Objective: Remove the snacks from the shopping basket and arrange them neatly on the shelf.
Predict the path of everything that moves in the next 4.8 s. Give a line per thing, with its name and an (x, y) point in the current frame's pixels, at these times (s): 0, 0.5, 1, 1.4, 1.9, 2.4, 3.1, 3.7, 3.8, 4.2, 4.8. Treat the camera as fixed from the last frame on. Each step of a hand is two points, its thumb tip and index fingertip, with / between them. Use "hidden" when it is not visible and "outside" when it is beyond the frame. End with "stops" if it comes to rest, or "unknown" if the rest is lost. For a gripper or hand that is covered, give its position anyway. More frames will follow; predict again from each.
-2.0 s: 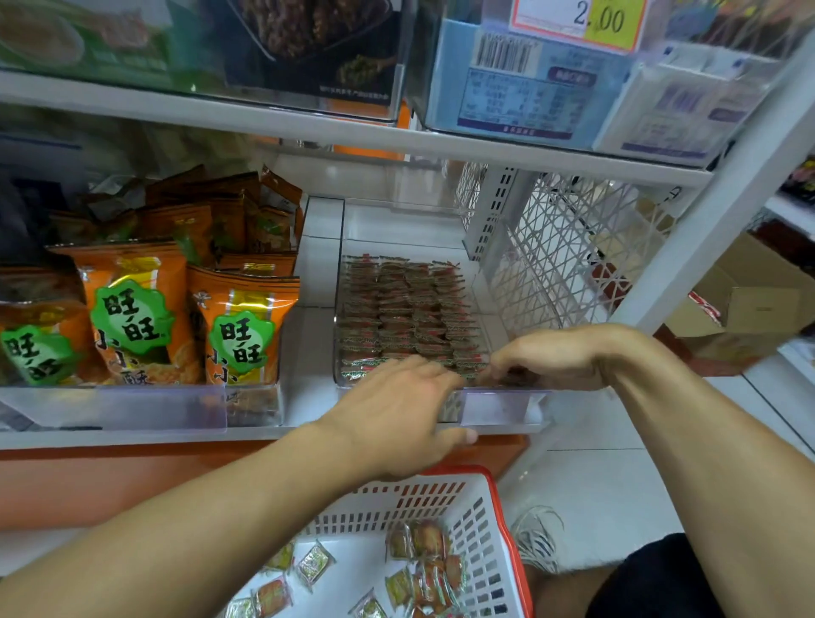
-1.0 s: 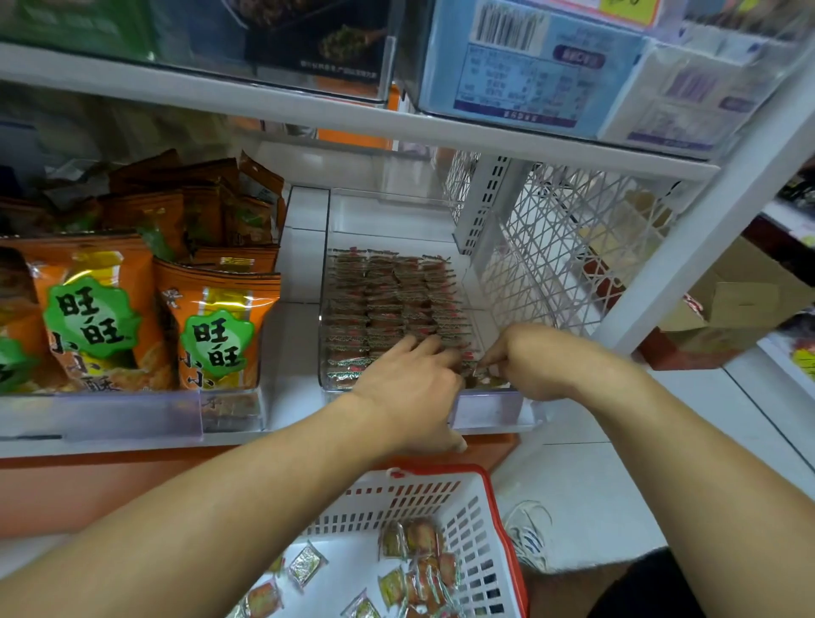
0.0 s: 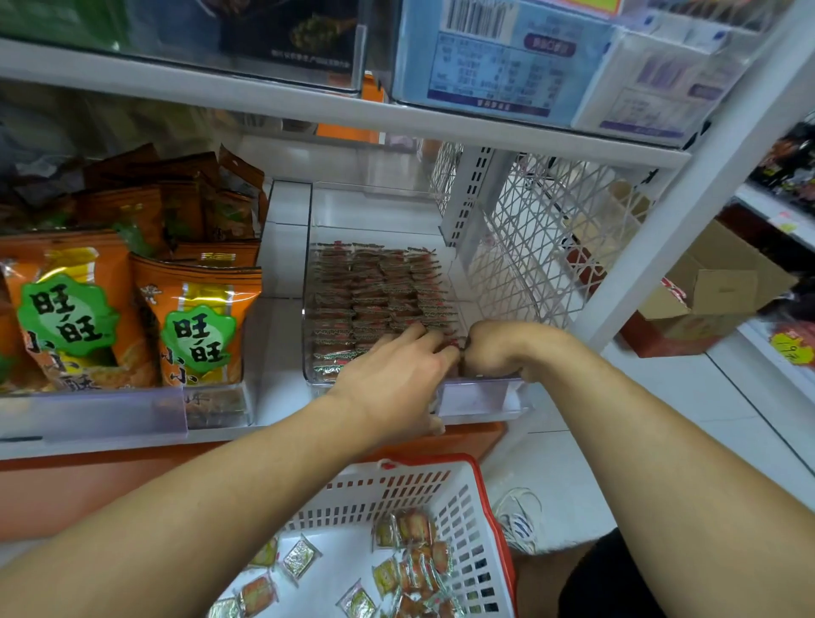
small stack of wrapped snacks: hidden hidden hidden hidden hidden hidden (343, 565) (395, 333) (406, 321) (375, 340) (383, 341)
pair of wrapped snacks: hidden hidden hidden hidden hidden hidden (314, 590) (330, 443) (330, 419) (314, 379) (304, 377)
left hand: (446, 427)/(450, 359) (449, 418)/(438, 371) (442, 425)/(440, 348) (333, 565)/(337, 541) outside/(320, 597) outside/(362, 585) (319, 595)/(337, 582) (357, 435)/(388, 392) (378, 393)/(388, 380) (365, 355)/(341, 328) (356, 359)/(336, 325)
right hand: (464, 367)/(470, 375) (460, 351)/(459, 364) (452, 340)/(447, 345) (412, 549)/(403, 563) (386, 578)/(401, 527) (371, 610)/(360, 576) (348, 584)/(322, 565) (403, 362)/(370, 310) (412, 317)/(381, 286) (383, 344)/(352, 342) (410, 336)/(378, 336)

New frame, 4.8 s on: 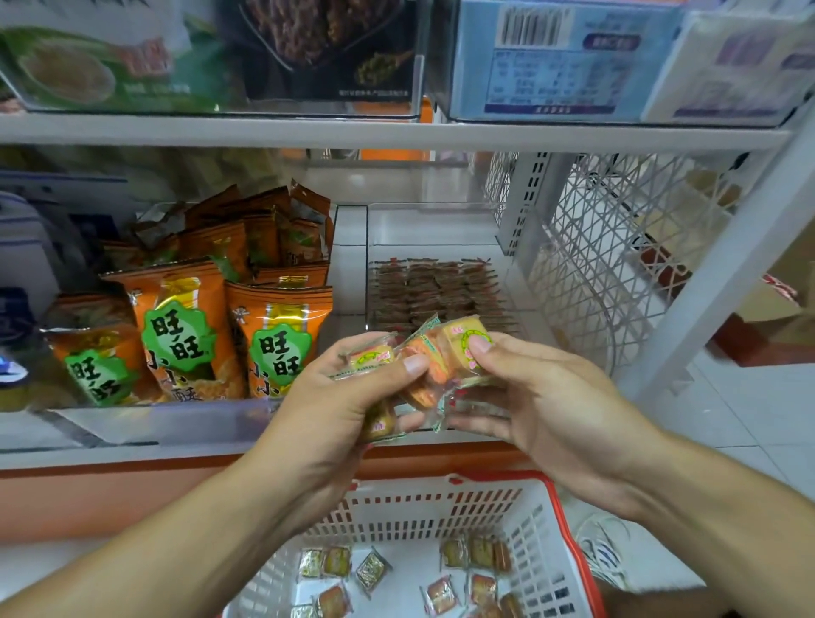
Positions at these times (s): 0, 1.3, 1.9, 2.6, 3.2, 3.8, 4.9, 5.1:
small stack of wrapped snacks: (448, 353) (451, 426) (445, 402) (443, 395) (463, 363) (450, 370) (460, 360) (475, 349)
pair of wrapped snacks: (374, 389) (378, 438) (375, 420) (386, 424) (399, 472) (412, 476) (398, 467) (417, 444)
left hand: (424, 370)/(401, 338) (433, 406)/(443, 386) (413, 372)/(423, 352) (407, 371)/(408, 343) (451, 380)/(455, 359) (429, 360)/(446, 336) (473, 389)/(460, 363) (484, 375)/(464, 347)
right hand: (475, 347)/(442, 348) (469, 452)/(457, 411) (462, 429)/(457, 402) (454, 391)/(428, 386) (480, 362)/(435, 352) (471, 360)/(437, 366) (469, 394)/(443, 342) (490, 385)/(465, 334)

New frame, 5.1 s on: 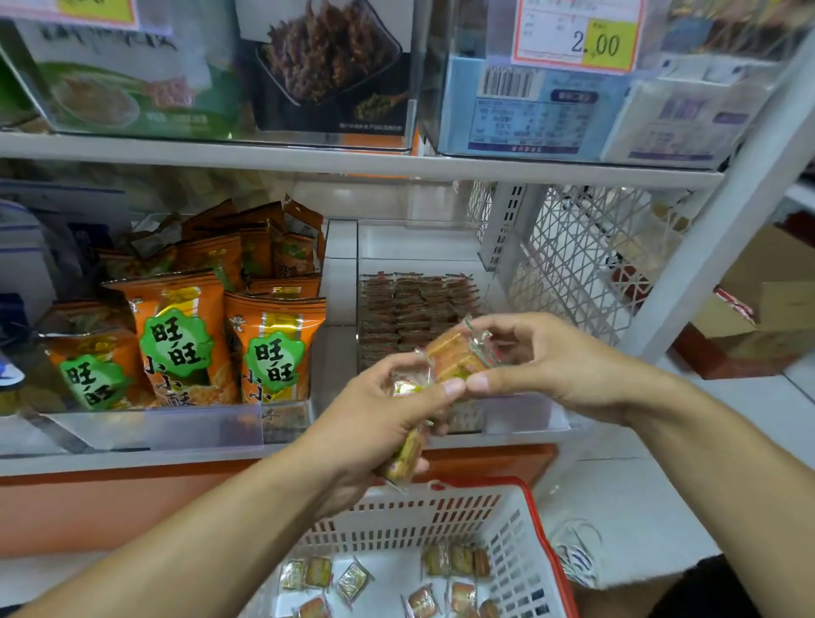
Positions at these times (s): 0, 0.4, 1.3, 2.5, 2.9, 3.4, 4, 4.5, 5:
pair of wrapped snacks: (405, 443) (418, 386) (415, 387) (441, 356) (425, 377) hidden hidden hidden hidden
left hand: (466, 379)/(448, 355) (454, 317)/(441, 320) (389, 307)/(428, 332) (446, 393)/(421, 347) (434, 399)/(433, 353) (481, 419)/(463, 334) (466, 436)/(457, 372) (419, 481)/(459, 395) outside
right hand: (471, 389)/(449, 343) (502, 294)/(501, 278) (434, 276)/(430, 272) (428, 373)/(429, 353) (427, 407)/(411, 336) (508, 296)/(507, 290) (496, 289)/(486, 281) (479, 311)/(478, 314) outside

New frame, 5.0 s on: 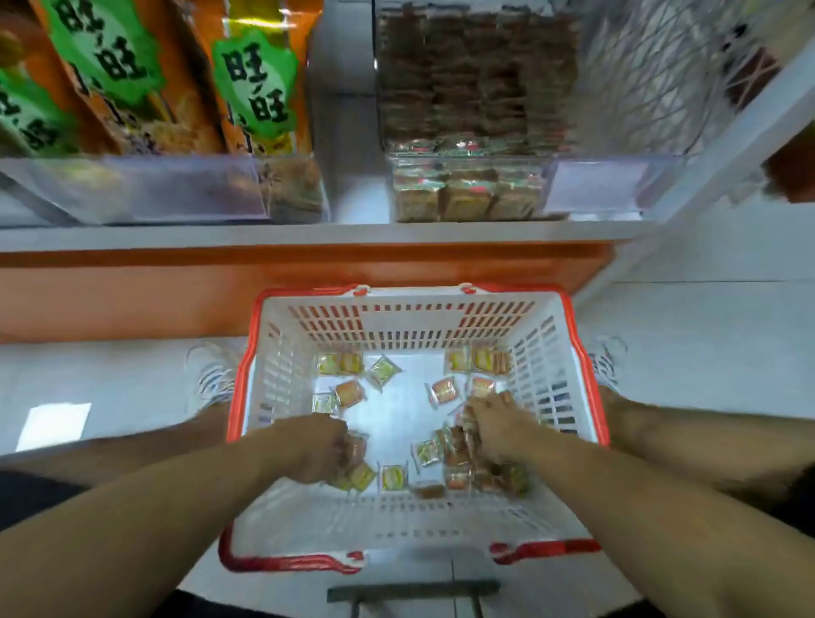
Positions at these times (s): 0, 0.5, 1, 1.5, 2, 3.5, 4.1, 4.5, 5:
few clear-wrapped snacks: hidden hidden hidden hidden hidden outside (518, 48) (508, 40) (493, 22)
handful of wrapped snacks: hidden (427, 451) (411, 435) (419, 411) (441, 311) (437, 56) (425, 84) (412, 90) (408, 99)
left hand: (343, 465)/(335, 450) (440, 483)/(423, 434) (411, 454)/(405, 433) (419, 392)/(409, 400) (481, 286)/(485, 299) (488, 130)/(522, 79) (484, 146)/(499, 107) (473, 97)/(475, 100) (475, 74)/(455, 89)
right hand: (487, 445)/(474, 403) (439, 467)/(432, 425) (420, 447)/(416, 421) (430, 434)/(423, 399) (454, 348)/(436, 309) (521, 39)/outside (504, 105)/(510, 30) (494, 104)/(490, 14) (523, 7)/(457, 48)

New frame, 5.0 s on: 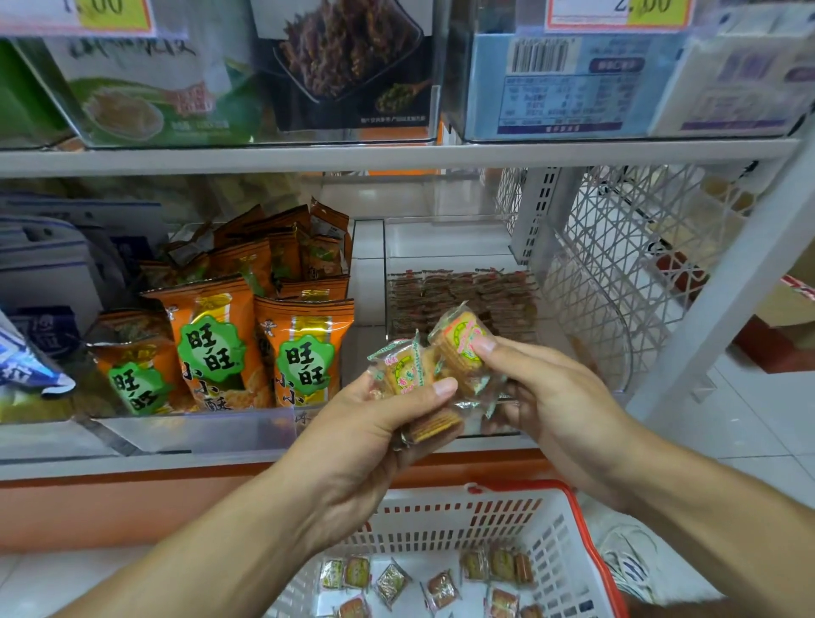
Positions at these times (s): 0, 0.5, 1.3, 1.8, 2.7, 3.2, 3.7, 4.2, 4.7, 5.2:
few clear-wrapped snacks: (463, 347) (472, 346) (490, 378) (501, 364) hidden hidden hidden hidden hidden hidden
handful of wrapped snacks: (411, 386) (406, 382) (417, 397) (422, 381) (446, 376) (442, 379) (438, 377) (422, 368) (427, 376) (429, 379)
left hand: (454, 389)/(444, 365) (435, 389)/(424, 372) (449, 417)/(439, 383) (457, 387)/(444, 360) (486, 393)/(472, 365) (480, 392)/(467, 363) (458, 389)/(462, 359) (419, 358)/(450, 352) (420, 395)/(462, 361) (422, 401)/(456, 346)
right hand: (480, 347)/(443, 354) (491, 344)/(460, 344) (502, 402)/(461, 356) (514, 379)/(470, 330) (535, 320)/(528, 296) (547, 303)/(539, 313) (465, 347)/(466, 326) (454, 362)/(454, 339) (458, 372)/(449, 339) (463, 384)/(447, 353)

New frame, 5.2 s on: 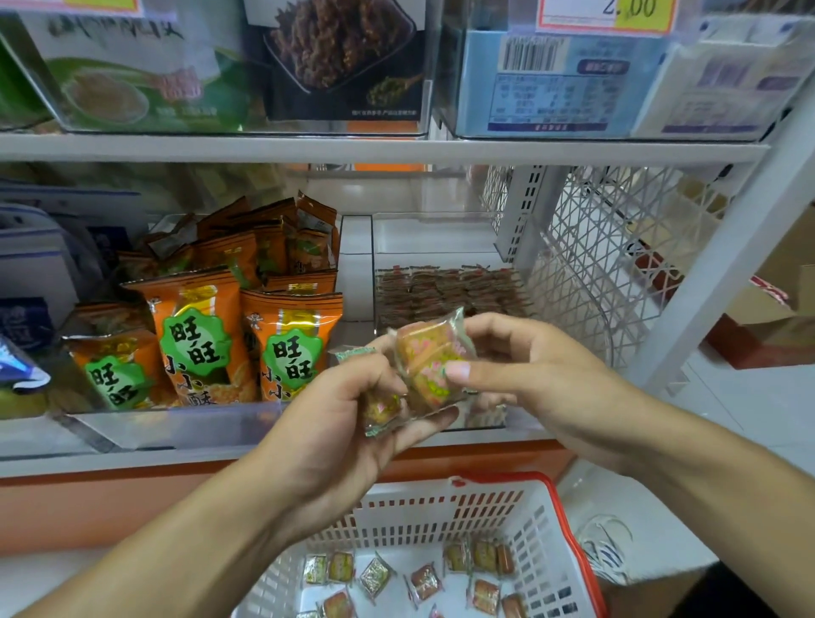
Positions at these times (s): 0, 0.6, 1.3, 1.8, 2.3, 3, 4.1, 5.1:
handful of wrapped snacks: (418, 372) (421, 374) (450, 321) (422, 451) (412, 412) (431, 397) (533, 324) hidden
left hand: (411, 394)/(444, 340) (396, 383)/(421, 328) (313, 276)/(405, 311) unknown
right hand: (451, 377)/(436, 347) (453, 363)/(430, 344) (472, 314)/(428, 291) (442, 460)/(398, 378) (418, 430)/(374, 343) (417, 454)/(389, 336) (541, 359)/(525, 317) (546, 310)/(533, 304)

